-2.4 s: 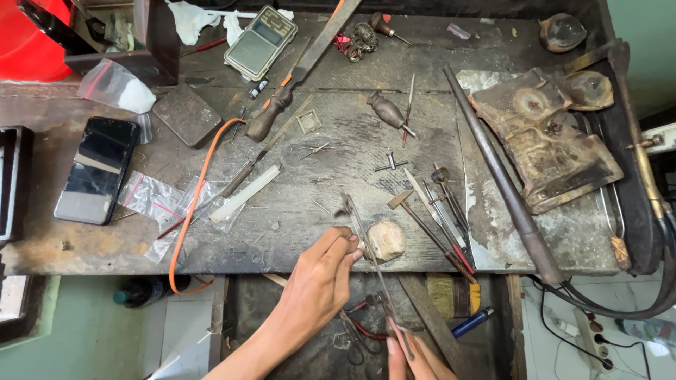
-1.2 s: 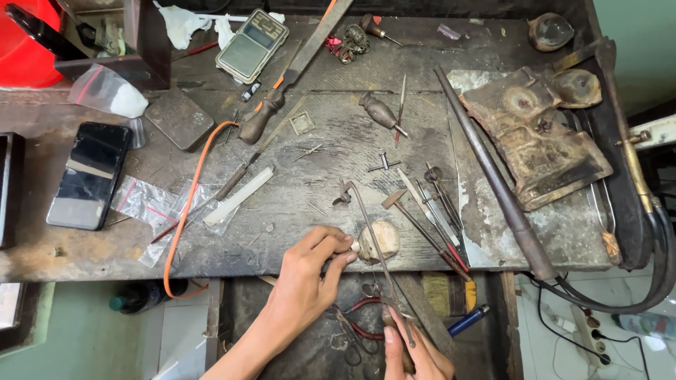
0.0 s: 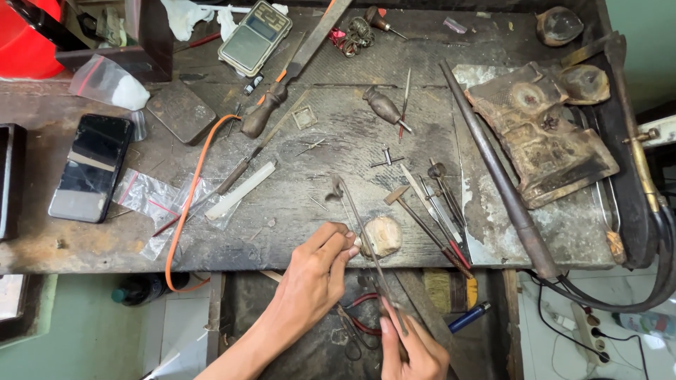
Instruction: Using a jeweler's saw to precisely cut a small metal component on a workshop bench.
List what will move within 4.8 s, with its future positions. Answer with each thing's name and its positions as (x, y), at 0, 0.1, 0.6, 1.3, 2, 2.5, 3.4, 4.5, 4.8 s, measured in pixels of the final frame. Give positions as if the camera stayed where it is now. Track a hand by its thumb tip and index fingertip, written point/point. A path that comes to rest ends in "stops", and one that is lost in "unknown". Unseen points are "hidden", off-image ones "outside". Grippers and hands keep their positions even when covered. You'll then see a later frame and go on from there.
jeweler's saw: (377, 265) (382, 278) (395, 278) (381, 263) (384, 267) (392, 283) (461, 274) (465, 269) (475, 273)
small silver ring: (357, 242) (358, 241) (358, 241) (357, 240) (358, 240) (355, 242) (356, 242) (342, 241) (335, 234)
left hand: (350, 248)/(349, 258) (349, 248)/(349, 258) (352, 246)/(347, 257) (351, 245)/(344, 260) (349, 245)/(342, 262) (349, 248)/(342, 264) (365, 252)/(352, 242) (358, 251)/(350, 232) (305, 210)/(286, 222)
right hand: (386, 317)/(380, 301) (390, 335)/(385, 319) (399, 336)/(393, 320) (386, 315)/(386, 297) (387, 319)/(385, 304) (395, 338)/(390, 324) (430, 336)/(434, 316) stops

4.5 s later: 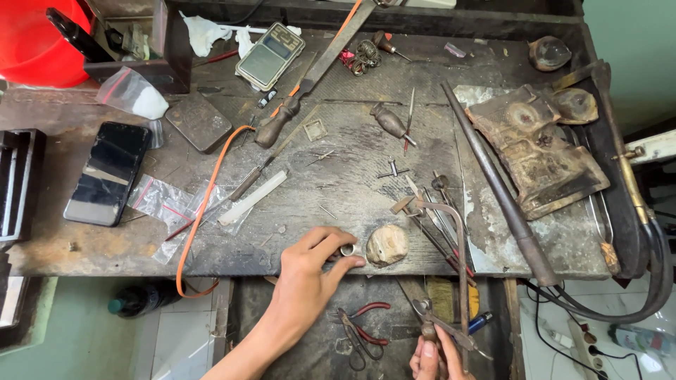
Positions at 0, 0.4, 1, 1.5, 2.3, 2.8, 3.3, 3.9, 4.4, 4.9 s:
jeweler's saw: (463, 281) (473, 285) (426, 288) (396, 299) (421, 277) (396, 270) (385, 266) (385, 262) (384, 261) (387, 278)
small silver ring: (346, 249) (340, 242) (340, 242) (340, 242) (366, 248) stops
white wax stick: (254, 197) (254, 197) (354, 268) (322, 242) (244, 208) stops
left hand: (362, 259)/(355, 241) (312, 218)/(293, 229) (342, 282)/(348, 258) (311, 262)/(316, 239) (375, 258)/(372, 240) (363, 252)/(366, 247) (360, 252)/(360, 250) (352, 252)/(357, 252) stops
right hand: (430, 343)/(435, 325) (430, 346)/(436, 326) (400, 351)/(407, 328) (399, 353)/(405, 330) (405, 349)/(409, 333) (393, 327)/(390, 308) (387, 318)/(385, 305) (387, 317)/(384, 303) (385, 317)/(383, 303) (390, 334)/(388, 317)

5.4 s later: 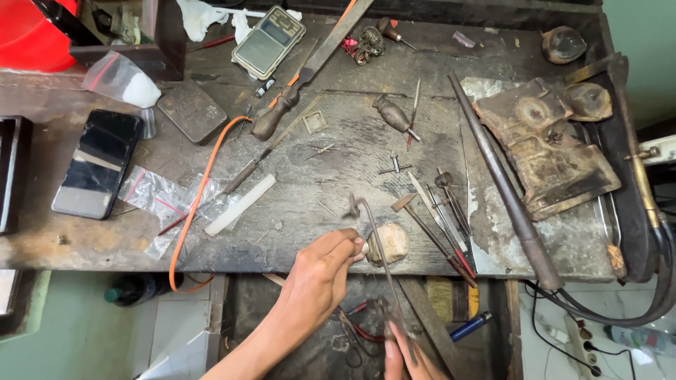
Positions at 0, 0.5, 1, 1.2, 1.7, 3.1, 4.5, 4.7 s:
jeweler's saw: (391, 282) (396, 273) (387, 263) (394, 283) (387, 267) (386, 266) (388, 263) (395, 286)
right hand: (389, 337)/(386, 319) (398, 340)/(394, 319) (389, 323)/(386, 307) (396, 346)/(392, 324) (392, 332)/(389, 312) (393, 327)/(393, 310) (392, 323)/(389, 306) (398, 348)/(395, 325)

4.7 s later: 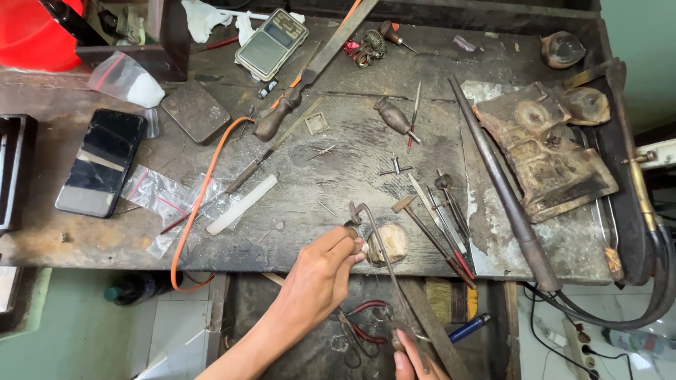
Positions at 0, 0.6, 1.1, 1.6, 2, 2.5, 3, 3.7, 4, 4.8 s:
jeweler's saw: (396, 286) (392, 274) (400, 268) (391, 263) (389, 265) (387, 271) (394, 285) (392, 266) (387, 266) (387, 263)
left hand: (359, 251)/(352, 264) (360, 250)/(350, 265) (361, 251)/(364, 246) (354, 253)/(355, 258) stops
right hand: (399, 348)/(396, 325) (393, 334)/(389, 317) (401, 330)/(399, 312) (394, 324)/(391, 308) (394, 326)/(391, 309) (391, 329)/(390, 313) (397, 346)/(392, 325) (396, 326)/(393, 311) (395, 325)/(393, 308) (398, 325)/(394, 305)

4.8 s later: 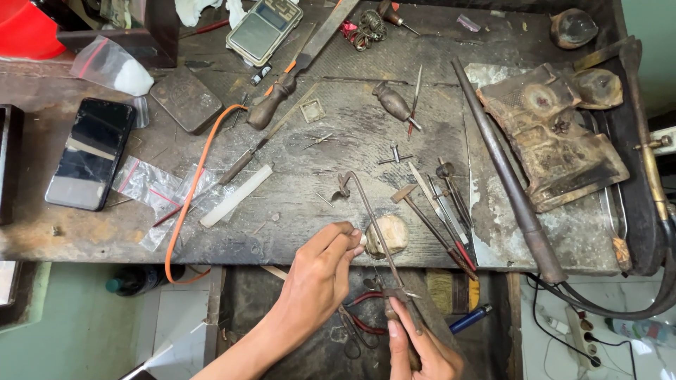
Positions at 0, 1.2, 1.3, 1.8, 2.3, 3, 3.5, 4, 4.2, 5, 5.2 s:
jeweler's saw: (388, 256) (389, 256) (393, 269) (391, 262) (393, 273) (398, 269) (390, 259) (395, 272) (388, 262) (396, 275) (403, 272)
left hand: (349, 246)/(355, 251) (351, 245)/(352, 251) (351, 244)/(351, 251) (353, 246)/(351, 254) (352, 245)/(347, 259) (357, 244)/(360, 238) (355, 245)/(353, 252) (354, 245)/(349, 258) (353, 244)/(347, 258) (353, 244)/(348, 260) (356, 244)/(352, 253)
right hand: (399, 320)/(395, 300) (394, 317)/(392, 300) (396, 327)/(394, 310) (394, 321)/(393, 305) (392, 332)/(390, 313) (399, 329)/(397, 314) (391, 319)/(391, 301) (399, 328)/(398, 313) (392, 321)/(392, 304) (399, 330)/(394, 316) (404, 333)/(401, 317)

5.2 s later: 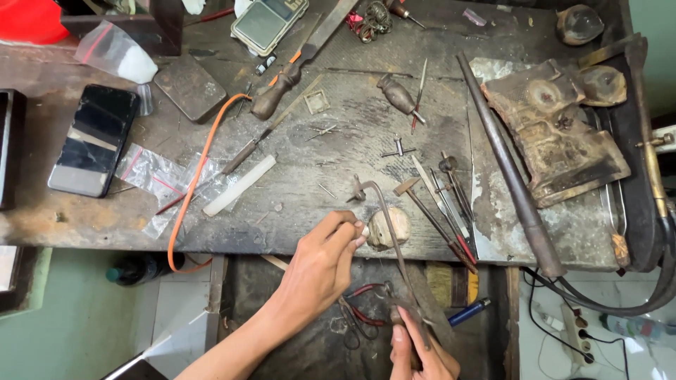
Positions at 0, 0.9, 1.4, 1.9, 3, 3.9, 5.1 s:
jeweler's saw: (402, 265) (390, 254) (389, 259) (396, 269) (393, 252) (396, 268) (405, 265)
right hand: (403, 325)/(400, 309) (393, 314)/(393, 296) (393, 320)/(392, 302) (397, 329)/(394, 309) (397, 312)/(394, 296) (397, 325)/(394, 308) (407, 333)/(404, 312)

